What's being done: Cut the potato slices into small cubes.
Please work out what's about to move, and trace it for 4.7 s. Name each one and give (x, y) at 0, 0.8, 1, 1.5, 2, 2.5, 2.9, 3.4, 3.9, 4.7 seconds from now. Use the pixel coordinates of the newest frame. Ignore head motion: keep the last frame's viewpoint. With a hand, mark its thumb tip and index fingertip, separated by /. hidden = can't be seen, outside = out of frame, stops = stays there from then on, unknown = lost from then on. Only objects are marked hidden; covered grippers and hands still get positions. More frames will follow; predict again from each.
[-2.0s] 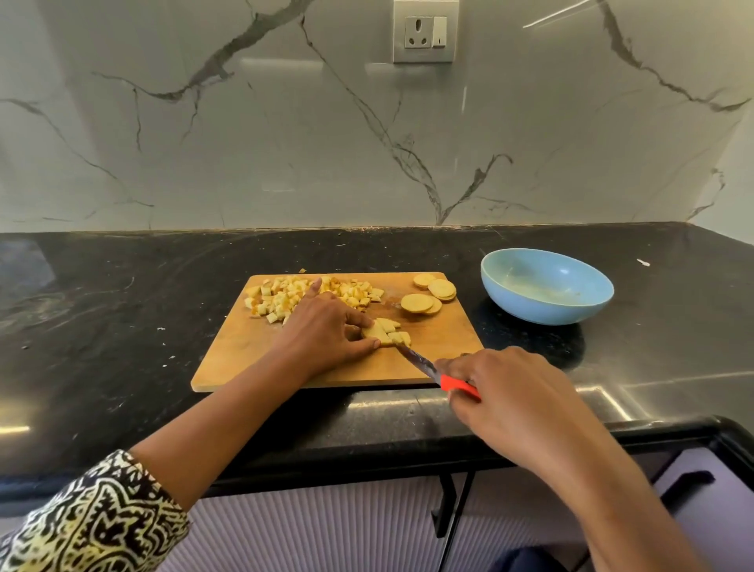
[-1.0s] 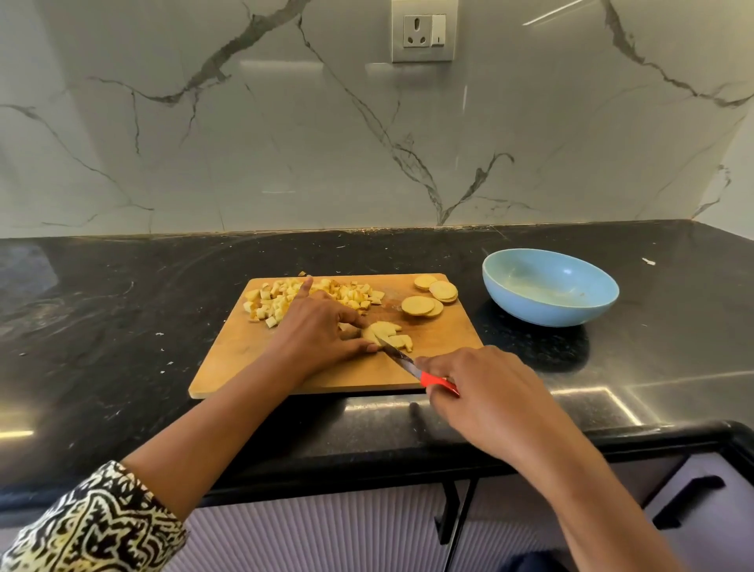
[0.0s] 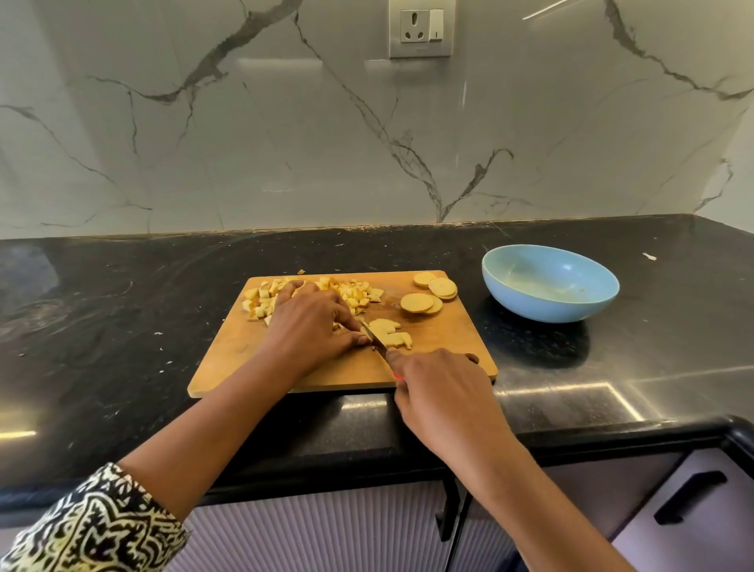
knife with red handle: (390, 362) (439, 311) (438, 312) (441, 312) (444, 298) (462, 300) (468, 295) (469, 295) (464, 305) (440, 339)
partly diced potato slice: (378, 334) (376, 324) (379, 326) (351, 310) (364, 316) (344, 316) (343, 320) (342, 324) (342, 324) hidden
round potato slice: (416, 303) (416, 303) (416, 303) (416, 303) (416, 303) (416, 303) (417, 301) (416, 299) (392, 311) (393, 336)
left hand: (373, 330)/(363, 319) (347, 305)/(351, 295) (388, 332)/(395, 306) (357, 310)/(360, 303) (385, 324)/(401, 313) (361, 313)/(358, 304) (428, 314)/(431, 287) (411, 299)/(423, 284) (386, 300)/(402, 283) (386, 343)/(388, 333)
right hand: (395, 363)/(379, 336) (444, 323)/(441, 292) (443, 323)/(440, 292) (444, 319)/(443, 291) (445, 303)/(447, 277) (464, 303)/(467, 282) (469, 299)/(473, 277) (471, 299)/(474, 276) (466, 308)/(465, 285) (441, 339)/(427, 309)

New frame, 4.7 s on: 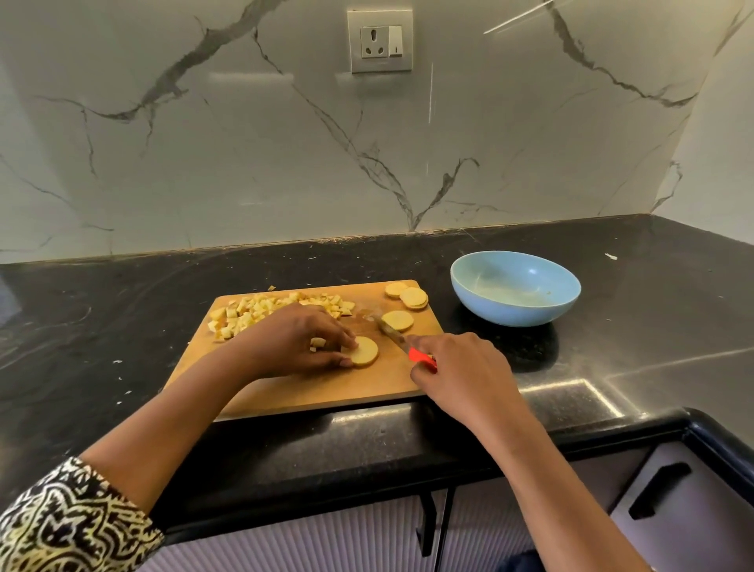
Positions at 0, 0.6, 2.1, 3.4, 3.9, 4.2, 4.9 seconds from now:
knife with red handle: (409, 350) (400, 355) (393, 354) (382, 363) (411, 378) (391, 376) (420, 391)
left hand: (354, 358)/(359, 347) (346, 357)/(359, 346) (354, 365)/(355, 363) (350, 377)/(358, 357) (347, 375)/(357, 355) (346, 372)/(358, 354) (343, 365)/(356, 354)
right hand: (410, 350)/(395, 321) (398, 354)/(382, 324) (392, 354)/(377, 342) (382, 361)/(368, 351) (414, 370)/(383, 338) (387, 372)/(363, 337) (430, 396)/(396, 374)

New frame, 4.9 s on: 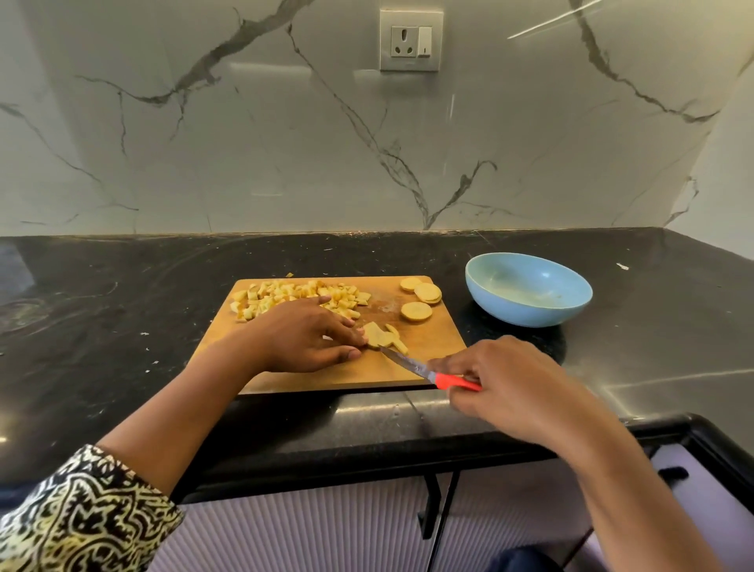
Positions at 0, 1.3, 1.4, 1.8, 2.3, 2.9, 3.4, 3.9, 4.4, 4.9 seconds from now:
knife with red handle: (435, 377) (441, 324) (441, 324) (438, 346) (429, 353) (423, 355) (427, 364) (418, 341) (394, 353) (399, 361)
left hand: (360, 350)/(372, 342) (370, 339)/(396, 323) (374, 337)/(395, 321) (398, 336)/(386, 311) (390, 336)/(383, 310) (392, 335)/(382, 311) (393, 332)/(382, 311) (381, 331)/(373, 314) (381, 332)/(373, 314) (374, 332)/(367, 318)
right hand: (445, 383)/(413, 360) (443, 335)/(439, 306) (441, 334)/(440, 304) (440, 347)/(425, 317) (427, 348)/(412, 316) (423, 350)/(404, 323) (432, 361)/(414, 347) (418, 341)/(402, 311) (393, 355)/(382, 336) (398, 354)/(383, 323)

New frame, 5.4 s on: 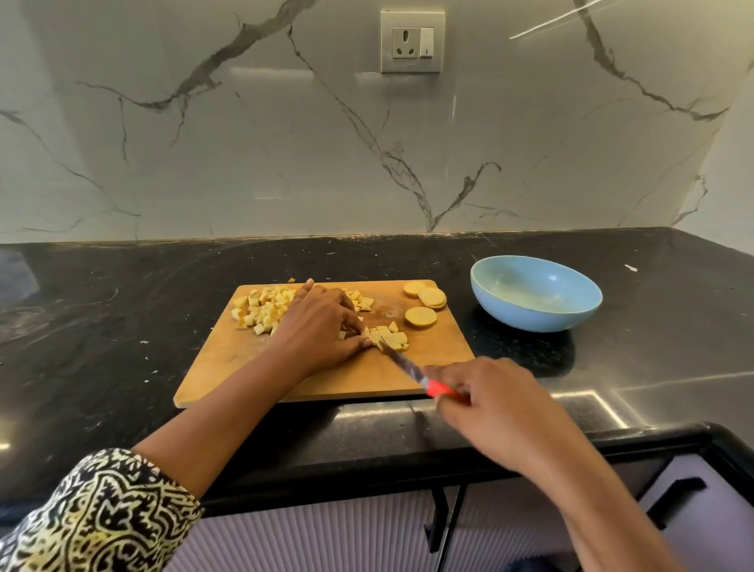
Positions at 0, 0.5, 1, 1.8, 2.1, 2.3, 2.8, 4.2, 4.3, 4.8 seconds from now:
knife with red handle: (426, 383) (440, 314) (436, 312) (459, 306) (466, 307) (464, 309) (448, 312) (427, 342) (426, 346) (428, 359)
round potato slice: (383, 339) (380, 331) (342, 323) (340, 321) hidden hidden hidden hidden hidden hidden
round potato slice: (421, 316) (421, 316) (421, 316) (421, 316) (422, 315) (422, 316) (391, 338) (397, 339) stops
left hand: (374, 335)/(367, 319) (404, 334)/(408, 327) (351, 310)/(358, 300) (358, 298)/(345, 294) (428, 321)/(418, 293) (441, 319)/(426, 295) (379, 346)/(415, 330) (386, 364)/(398, 347) (390, 364)/(398, 346) (395, 370)/(401, 351)
right hand: (428, 390)/(408, 363) (440, 319)/(440, 294) (439, 317)/(437, 292) (461, 310)/(464, 288) (467, 311)/(469, 289) (466, 314)/(468, 291) (456, 327)/(456, 297) (430, 336)/(410, 311) (430, 338)/(411, 323) (431, 351)/(410, 319)

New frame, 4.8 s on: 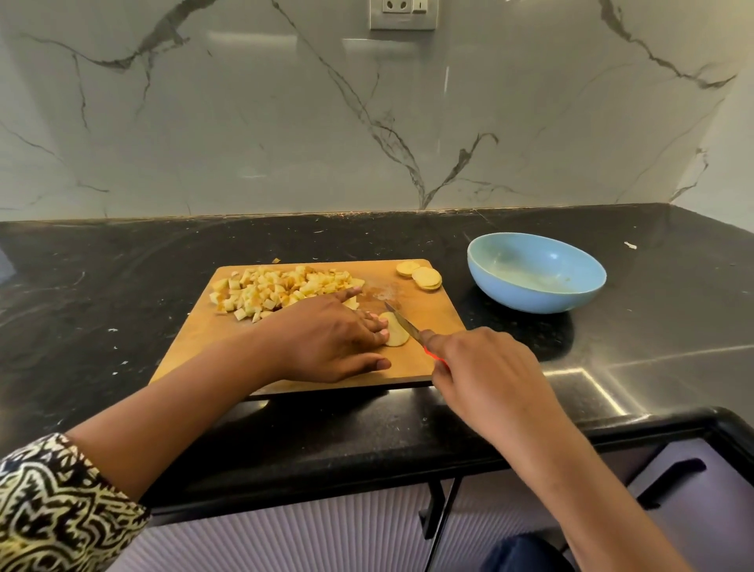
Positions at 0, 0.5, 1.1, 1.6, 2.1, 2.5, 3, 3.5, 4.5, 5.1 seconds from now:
knife with red handle: (424, 346) (447, 371) (462, 387) (429, 356) (434, 377) (457, 381) (412, 354) (434, 394) (414, 388) (480, 359)
left hand: (389, 358)/(395, 336) (388, 360)/(395, 337) (385, 363)/(394, 333) (378, 363)/(388, 336) (380, 365)/(389, 339) (375, 369)/(390, 334) (376, 360)/(385, 338) (376, 364)/(387, 339) (376, 358)/(383, 342) (370, 335)/(413, 303)
right hand: (427, 337)/(405, 303) (450, 360)/(426, 331) (472, 378)/(438, 335) (432, 349)/(410, 310) (438, 375)/(412, 338) (468, 374)/(438, 350) (413, 347)/(397, 321) (441, 389)/(419, 366) (418, 389)/(398, 330) (488, 371)/(463, 330)

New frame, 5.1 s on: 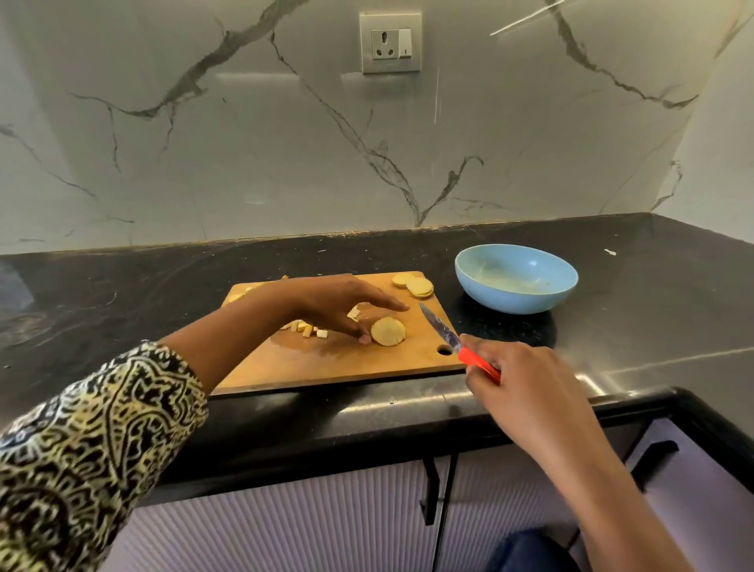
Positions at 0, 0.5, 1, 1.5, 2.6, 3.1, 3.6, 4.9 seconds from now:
knife with red handle: (459, 348) (463, 351) (433, 344) (425, 340) (431, 336) (425, 339) (437, 334) (416, 336)
left hand: (368, 336)/(406, 307) (389, 330)/(396, 312) (389, 327)/(383, 299) (387, 325)/(382, 305) (393, 327)/(390, 295) (373, 322)/(374, 307) (394, 327)/(385, 294) (389, 320)/(377, 302)
right hand: (467, 358)/(445, 324) (468, 361)/(449, 332) (435, 342)/(421, 310) (428, 336)/(415, 309) (434, 336)/(426, 306) (428, 338)/(419, 307) (440, 333)/(427, 305) (415, 333)/(402, 302)

